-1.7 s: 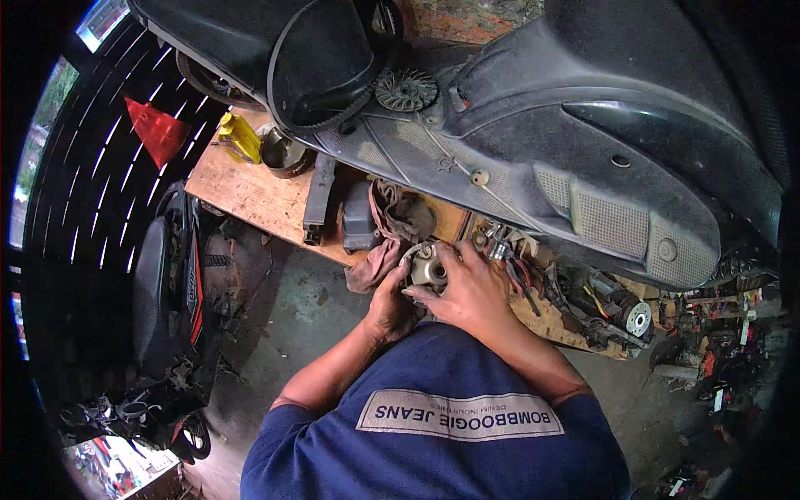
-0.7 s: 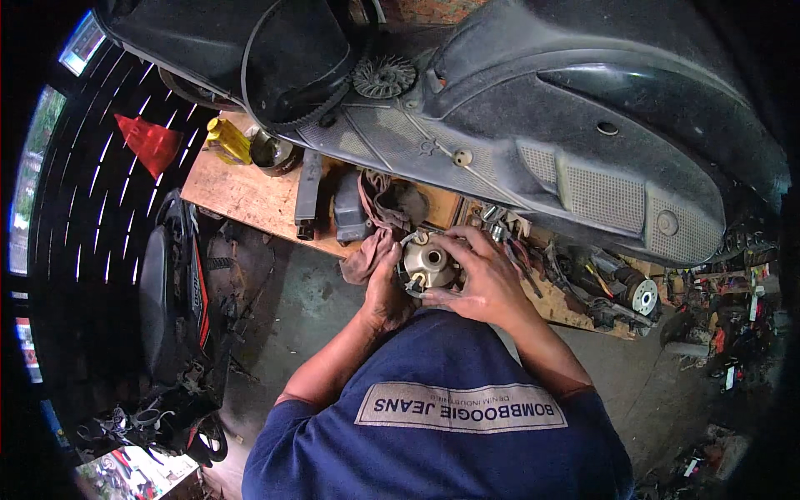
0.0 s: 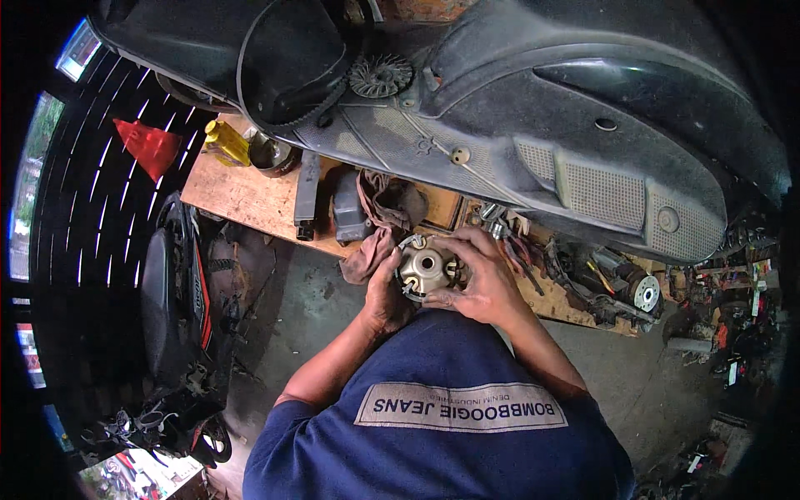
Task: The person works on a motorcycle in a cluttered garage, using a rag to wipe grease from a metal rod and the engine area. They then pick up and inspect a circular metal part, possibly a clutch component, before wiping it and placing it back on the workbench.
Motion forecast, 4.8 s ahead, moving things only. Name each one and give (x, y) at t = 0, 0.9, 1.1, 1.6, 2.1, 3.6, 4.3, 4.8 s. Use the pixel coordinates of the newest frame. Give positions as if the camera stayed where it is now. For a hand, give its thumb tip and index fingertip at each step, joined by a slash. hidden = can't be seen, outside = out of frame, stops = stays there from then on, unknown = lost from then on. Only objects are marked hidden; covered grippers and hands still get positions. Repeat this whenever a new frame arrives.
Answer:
round metal variator pulley: (426, 266) (423, 262) (427, 267) (429, 267) (424, 268) (407, 252) (456, 278) (524, 279)
left hand: (394, 246)/(420, 236) (394, 249)/(415, 234) (405, 251)/(418, 234) (412, 251)/(428, 237) (421, 268)/(431, 250) (407, 254)/(399, 234) (456, 274)/(453, 263) (522, 284)/(515, 264)
right hand: (432, 301)/(441, 243) (429, 297)/(433, 257) (431, 299)/(433, 263) (436, 303)/(444, 270) (436, 290)/(443, 262) (446, 266)/(449, 252) (464, 280)/(472, 263) (536, 282)/(537, 259)

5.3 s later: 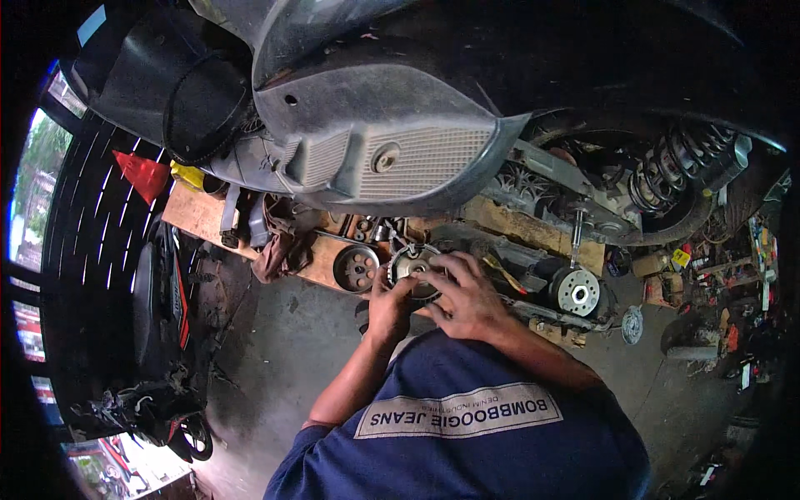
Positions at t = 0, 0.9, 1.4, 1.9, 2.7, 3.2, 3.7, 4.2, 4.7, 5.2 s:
round metal variator pulley: (416, 272) (411, 215) (416, 189) (415, 191) hidden hidden hidden hidden hidden hidden
left hand: (410, 276)/(406, 262) (396, 228)/(388, 203) (385, 193)/(377, 170) (389, 190)/(377, 172) (356, 169)/(351, 152) (366, 169)/(358, 153) (372, 167)/(362, 150) (374, 170)/(362, 154) (371, 239)/(371, 233) (366, 217)/(360, 205)
right hand: (435, 303)/(425, 266) (425, 231)/(431, 204) (408, 195)/(412, 172) (410, 192)/(417, 171) (419, 176)/(422, 159) (421, 174)/(421, 166) (423, 162)/(431, 160) (436, 169)/(447, 162) (490, 254)/(493, 253) (489, 272)/(492, 270)

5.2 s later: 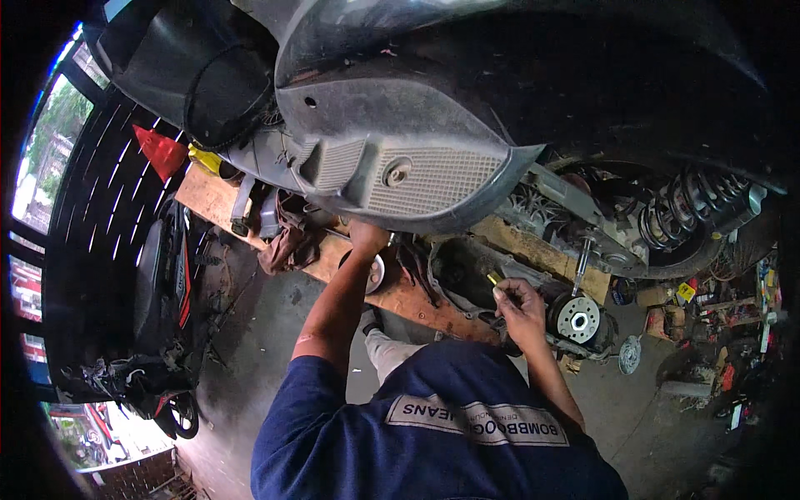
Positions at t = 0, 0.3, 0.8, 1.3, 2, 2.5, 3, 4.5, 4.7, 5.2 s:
shiny cylindrical metal sleeve: hidden hidden (424, 273) (443, 291) (410, 287) (297, 276) (286, 280) (370, 281) (360, 276) (372, 284)
dirty pinkish-brown rag: (290, 239) (290, 239) (290, 239) (290, 239) (290, 239) (290, 239) (287, 240) (354, 266) (354, 267) (376, 262)
left hand: (382, 219)/(377, 206) (386, 225)/(383, 211) (418, 281)/(426, 275) (439, 304)/(443, 272) (414, 302)/(403, 275) (300, 280)/(297, 273) (290, 283)/(288, 276) (371, 281)/(370, 275) (367, 286)/(356, 268) (381, 294)/(363, 273)
right hand: (494, 290)/(497, 288) (495, 288)/(497, 288) (514, 270)/(517, 269) (506, 283)/(510, 279) (414, 284)/(411, 282) (314, 272)/(324, 261) (327, 245)/(331, 245) (409, 317)/(407, 316) (394, 261)/(388, 265) (436, 222)/(430, 215)

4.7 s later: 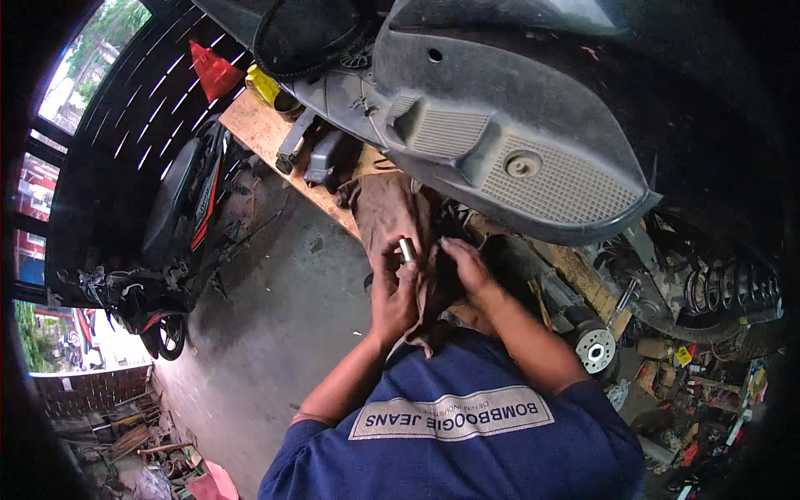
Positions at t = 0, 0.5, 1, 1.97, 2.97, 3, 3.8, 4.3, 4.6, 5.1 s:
shiny cylindrical metal sleeve: (408, 250) (419, 262) (473, 274) hidden hidden hidden hidden hidden hidden hidden
dirty pinkish-brown rag: (400, 237) (421, 238) (477, 266) (518, 277) (499, 292) (499, 292) (499, 285) (489, 286) stops
left hand: (413, 262)/(405, 240) (426, 275)/(411, 248) (484, 299)/(480, 268) (521, 297)/(530, 258) (519, 175)/(498, 148) (520, 175)/(498, 149) (536, 190)/(493, 144) (543, 194)/(507, 149) (541, 194)/(505, 143) (537, 192)/(498, 142)
right hand: (441, 242)/(432, 243) (492, 213)/(485, 204) (509, 287)/(499, 277) (534, 287)/(531, 272) (525, 289)/(527, 269) (525, 288)/(526, 268) (524, 271)/(522, 258) (514, 272)/(515, 259) stops

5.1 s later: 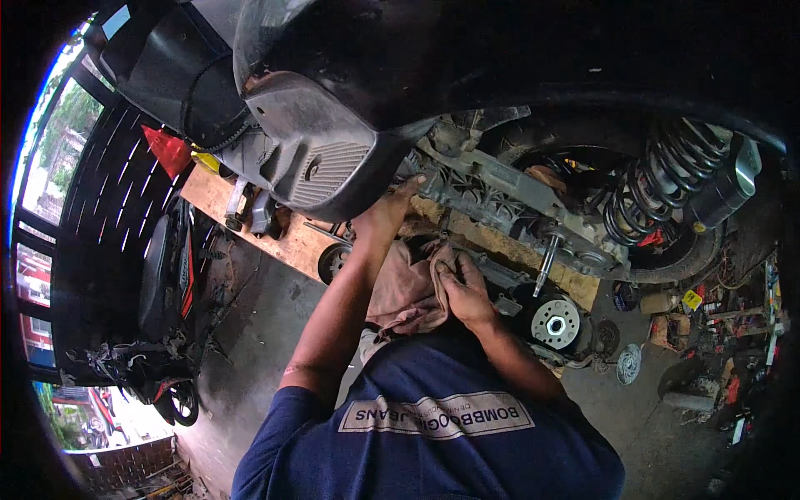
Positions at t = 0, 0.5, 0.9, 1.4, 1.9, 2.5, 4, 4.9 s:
dirty pinkish-brown rag: (411, 289) (414, 287) (413, 287) (404, 272) (395, 265) (399, 253) (408, 260) (409, 249)
left hand: (424, 185)/(372, 153) (424, 184)/(374, 153) (425, 185)/(381, 157) (412, 175)/(387, 160) (396, 167)/(382, 158) (409, 173)/(375, 155) (400, 193)/(384, 182) (422, 274)/(411, 261)
right hand: (439, 266)/(440, 260) (442, 266)/(444, 257) (442, 266)/(445, 257) (424, 235)/(433, 221) (403, 188)/(413, 171) (405, 185)/(405, 173) (427, 232)/(421, 217) (439, 254)/(438, 252)

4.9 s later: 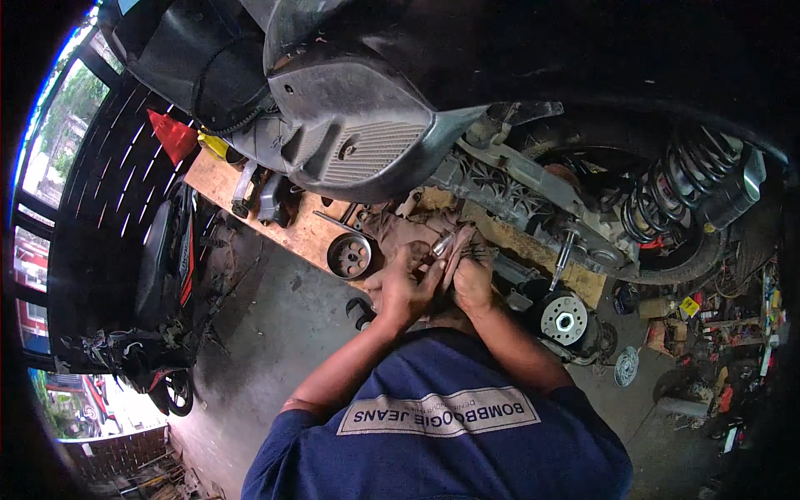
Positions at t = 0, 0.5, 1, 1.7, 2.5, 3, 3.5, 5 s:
shiny cylindrical metal sleeve: (442, 246) (417, 258) (418, 252) (424, 252) hidden hidden hidden (419, 261)
dirty pinkish-brown rag: (425, 240) (427, 246) (430, 247) (434, 257) (428, 258) stops
left hand: (437, 266)/(426, 252) (419, 261)/(418, 237) (420, 263)/(421, 239) (423, 258)/(419, 241) (424, 251)/(419, 242) (421, 255)/(420, 247) (424, 256)/(420, 243) (421, 265)/(419, 233)
right hand: (455, 246)/(454, 244) (437, 245)/(440, 237) (440, 243)/(436, 240) (442, 257)/(444, 232) (432, 260)/(441, 240) (434, 256)/(433, 248) (434, 252)/(433, 239) (439, 247)/(436, 256)

